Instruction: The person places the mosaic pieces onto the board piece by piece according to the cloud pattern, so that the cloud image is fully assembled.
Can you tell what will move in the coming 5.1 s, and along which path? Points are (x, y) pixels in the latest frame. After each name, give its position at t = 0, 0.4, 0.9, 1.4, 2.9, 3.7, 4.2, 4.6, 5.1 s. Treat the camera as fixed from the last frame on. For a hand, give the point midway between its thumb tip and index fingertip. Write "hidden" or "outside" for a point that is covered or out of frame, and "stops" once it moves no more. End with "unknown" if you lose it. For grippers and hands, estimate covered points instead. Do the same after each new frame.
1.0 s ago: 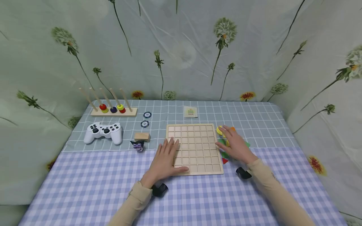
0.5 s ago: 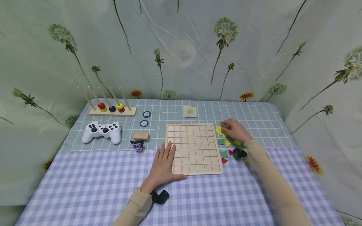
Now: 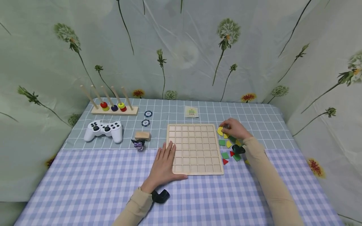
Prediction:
yellow quarter-circle tile: (225, 129) (222, 128) (199, 130) (186, 132) stops
orange square tile: (233, 131) (233, 131) (233, 131) (233, 131) hidden (231, 130) (221, 126) (197, 130) (192, 131)
right hand: (220, 129) (220, 129) (198, 131) (184, 132) (233, 129) (232, 132) (219, 128) (196, 132) (190, 132)

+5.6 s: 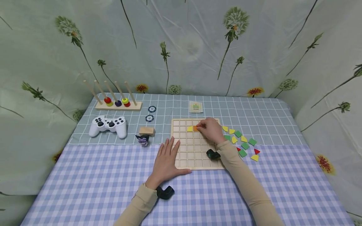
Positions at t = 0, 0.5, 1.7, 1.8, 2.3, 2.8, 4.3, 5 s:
yellow quarter-circle tile: (244, 139) (244, 139) (242, 138) (240, 136) (213, 128) (203, 127) stops
yellow quarter-circle tile: (225, 129) (225, 129) (225, 129) (225, 129) hidden hidden (226, 128) (215, 127)
right hand: (195, 128) (213, 127) (242, 139) (239, 138) (212, 130) (201, 128) (226, 130) (211, 128)

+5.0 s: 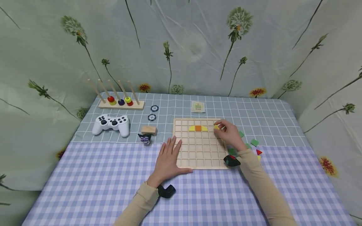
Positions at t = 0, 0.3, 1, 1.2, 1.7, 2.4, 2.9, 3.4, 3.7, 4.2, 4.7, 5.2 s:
yellow quarter-circle tile: (217, 127) (198, 131) (184, 134) stops
green square tile: (229, 138) (229, 138) (229, 138) (229, 138) (229, 138) (229, 138) (229, 138) (225, 136) (206, 135) (192, 135) stops
right hand: (213, 128) (197, 132) (184, 134) (184, 134) (190, 132) (230, 133) (229, 139) (225, 138) (207, 137) (192, 134) (190, 133) (206, 133)

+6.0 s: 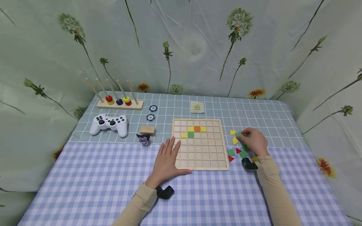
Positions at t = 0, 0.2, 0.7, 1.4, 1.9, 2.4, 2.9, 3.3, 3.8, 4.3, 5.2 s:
green square tile: (239, 134) (239, 134) (214, 134) (197, 134) stops
green square tile: (254, 143) (254, 143) (254, 143) (254, 143) (254, 143) (254, 143) (254, 143) (254, 143) (223, 136) (205, 135) (204, 135)
right hand: (240, 136) (240, 136) (214, 136) (197, 134) (199, 135) (237, 136) (253, 143) (252, 144) (223, 139) (206, 135) (205, 135)

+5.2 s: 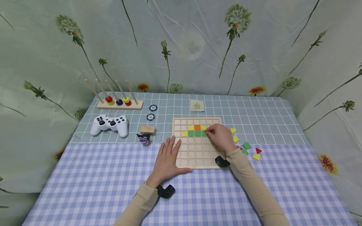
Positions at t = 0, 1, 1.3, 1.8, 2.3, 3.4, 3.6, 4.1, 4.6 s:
yellow quarter-circle tile: (233, 130) (233, 130) (232, 128) (229, 128) (215, 131) (211, 134) stops
right hand: (205, 133) (234, 133) (233, 131) (230, 128) (215, 132) (215, 135) (226, 133) (236, 140) (233, 140)

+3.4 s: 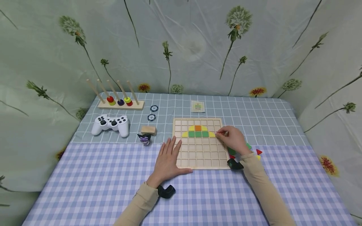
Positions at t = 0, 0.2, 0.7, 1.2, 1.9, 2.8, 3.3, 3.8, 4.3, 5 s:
yellow quarter-circle tile: hidden hidden (236, 138) (233, 139) (208, 137) (185, 140) stops
right hand: (216, 135) (226, 133) (237, 141) (233, 141) (207, 140) (184, 140) (189, 140) (218, 137) (231, 147) (234, 152)

